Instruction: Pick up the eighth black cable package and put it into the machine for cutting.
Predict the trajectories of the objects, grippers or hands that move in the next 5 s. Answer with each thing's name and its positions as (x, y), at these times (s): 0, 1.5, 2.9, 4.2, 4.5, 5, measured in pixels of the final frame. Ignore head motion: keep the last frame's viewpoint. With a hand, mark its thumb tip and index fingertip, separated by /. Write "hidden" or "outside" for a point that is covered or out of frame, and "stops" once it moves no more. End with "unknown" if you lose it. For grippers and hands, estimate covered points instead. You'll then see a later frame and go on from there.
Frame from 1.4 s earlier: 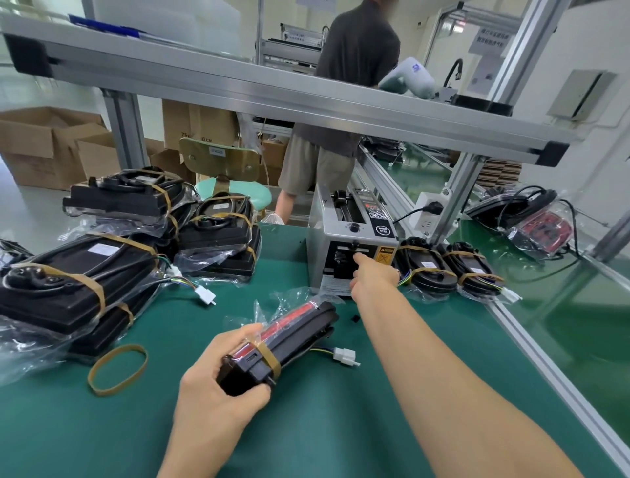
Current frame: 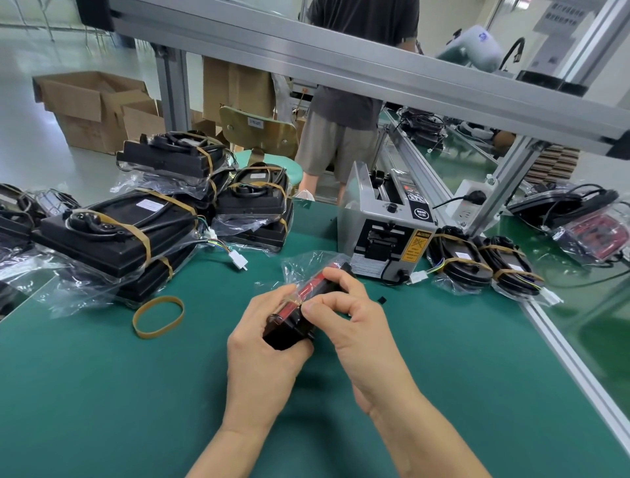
black cable package with red lens and one rubber band: (303, 307) (288, 323) (324, 324) (313, 303) (313, 306) (312, 308)
left hand: (310, 345)/(306, 286) (272, 378)/(277, 298) (358, 331)/(351, 270) (324, 313)/(306, 271) (326, 317)/(308, 280) (325, 317)/(306, 288)
right hand: (298, 307)/(297, 321) (337, 301)/(331, 275) (324, 267)/(323, 271) (356, 253)/(353, 257) (334, 288)/(332, 298) (327, 295)/(323, 303)

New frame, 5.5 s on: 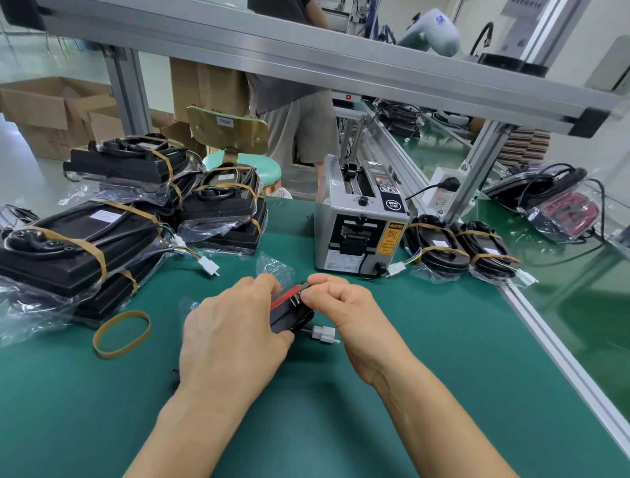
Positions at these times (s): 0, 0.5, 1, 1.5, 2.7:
left hand: (292, 320)/(272, 291) (294, 322)/(275, 292) (293, 321)/(274, 291) (292, 324)/(277, 289) (259, 365)/(249, 279)
right hand: (300, 296)/(293, 303) (299, 296)/(299, 312) (300, 299)/(297, 311) (296, 291)/(310, 273) (311, 369)/(350, 271)

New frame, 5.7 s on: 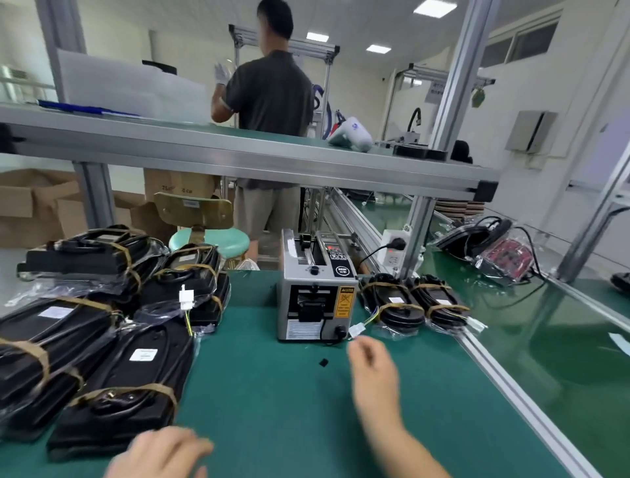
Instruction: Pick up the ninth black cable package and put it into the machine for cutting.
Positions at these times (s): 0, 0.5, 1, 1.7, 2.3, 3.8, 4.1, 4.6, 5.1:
black cable package with red lens and two rubber bands: (391, 303) (388, 300) (384, 296) (315, 386) (260, 404) (247, 393) stops
left hand: (229, 427)/(234, 400) (291, 445)/(288, 413) (293, 439)/(287, 411) (335, 406)/(326, 314) (281, 442)/(275, 351) (273, 415)/(257, 345) stops
right hand: (358, 340)/(360, 337) (402, 295)/(408, 316) (389, 293)/(395, 301) (321, 395)/(312, 313) (289, 346)/(292, 349) (276, 361)/(275, 376) (272, 370)/(272, 378) (273, 368)/(274, 381) (275, 366)/(272, 374)

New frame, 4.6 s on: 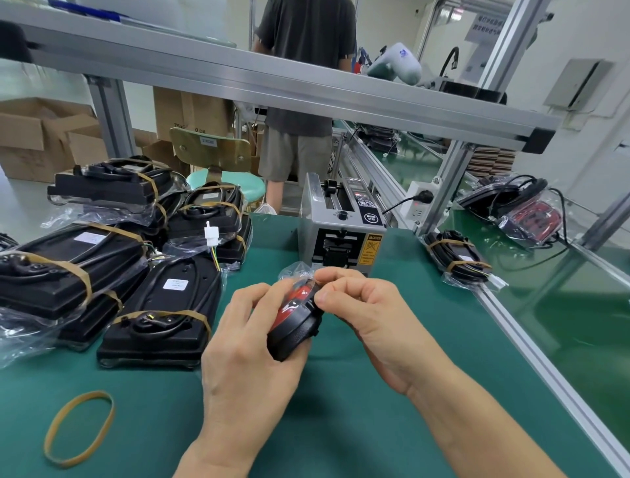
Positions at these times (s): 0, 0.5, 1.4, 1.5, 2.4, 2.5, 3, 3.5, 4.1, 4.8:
black cable package with red lens and two rubber bands: (292, 320) (295, 321) (301, 325) (301, 325) (280, 332) (268, 336) (297, 337) (291, 333) (288, 332) (285, 328)
left hand: (304, 342)/(292, 283) (307, 342)/(295, 282) (311, 344)/(303, 288) (312, 344)/(304, 288) (299, 375)/(280, 291) (278, 389)/(250, 293) (200, 365)/(193, 289) (263, 309)/(268, 315) (272, 376)/(275, 316) (280, 370)/(268, 311)
right hand: (311, 302)/(315, 313) (313, 300)/(314, 306) (316, 313)/(322, 324) (318, 313)/(321, 315) (335, 322)/(325, 276) (376, 278)/(367, 248) (326, 355)/(320, 297) (300, 340)/(298, 304) (317, 256)/(315, 274) (340, 243)/(349, 251)

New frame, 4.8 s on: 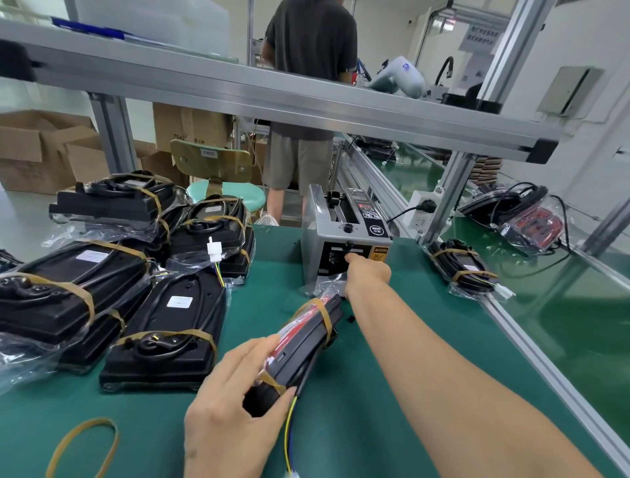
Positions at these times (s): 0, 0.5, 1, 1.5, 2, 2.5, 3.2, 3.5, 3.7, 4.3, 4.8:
black cable package with red lens and two rubber bands: (295, 350) (292, 353) (291, 356) (287, 356) (290, 357) (290, 357) (291, 359) (272, 378) (271, 382) (314, 375) (314, 357)
left hand: (291, 393)/(278, 332) (297, 393)/(287, 341) (302, 388)/(287, 342) (302, 382)/(280, 333) (298, 393)/(287, 343) (295, 396)/(287, 342) (296, 395)/(288, 341) (272, 435)/(253, 360) (256, 431)/(250, 356) (330, 406)/(370, 317) (335, 369)/(318, 317)
right hand: (345, 256)/(355, 264) (293, 345)/(296, 354) (283, 362)/(281, 366) (280, 359)/(279, 364) (281, 360)/(281, 371) (286, 361)/(285, 377) (281, 361)/(304, 315) (327, 334)/(336, 295) (330, 330)/(323, 313) (302, 345)/(296, 341) (349, 253)/(350, 260)

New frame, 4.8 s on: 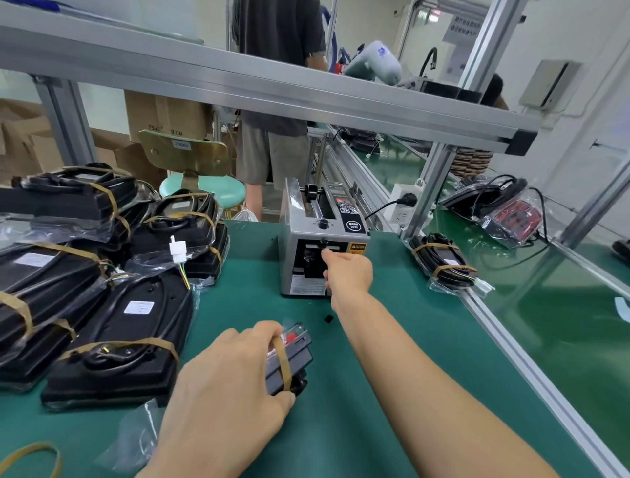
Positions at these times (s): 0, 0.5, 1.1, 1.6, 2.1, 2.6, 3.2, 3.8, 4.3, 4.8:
black cable package with red lens and two rubber bands: (279, 367) (276, 364) (279, 365) (280, 364) (280, 366) (279, 365) (281, 364) (282, 368) (254, 370) (220, 350)
left hand: (301, 379)/(285, 322) (296, 376)/(282, 319) (309, 376)/(291, 327) (310, 380)/(293, 328) (307, 378)/(291, 327) (307, 379)/(293, 329) (306, 385)/(296, 335) (292, 395)/(295, 321) (214, 452)/(213, 335) (252, 433)/(221, 328)
right hand: (325, 250)/(325, 257) (321, 256)/(328, 261) (304, 340)/(303, 355) (302, 340)/(301, 359) (304, 341)/(312, 370) (304, 342)/(303, 361) (299, 342)/(312, 319) (317, 327)/(318, 315) (302, 374)/(289, 309) (304, 301)/(295, 254)

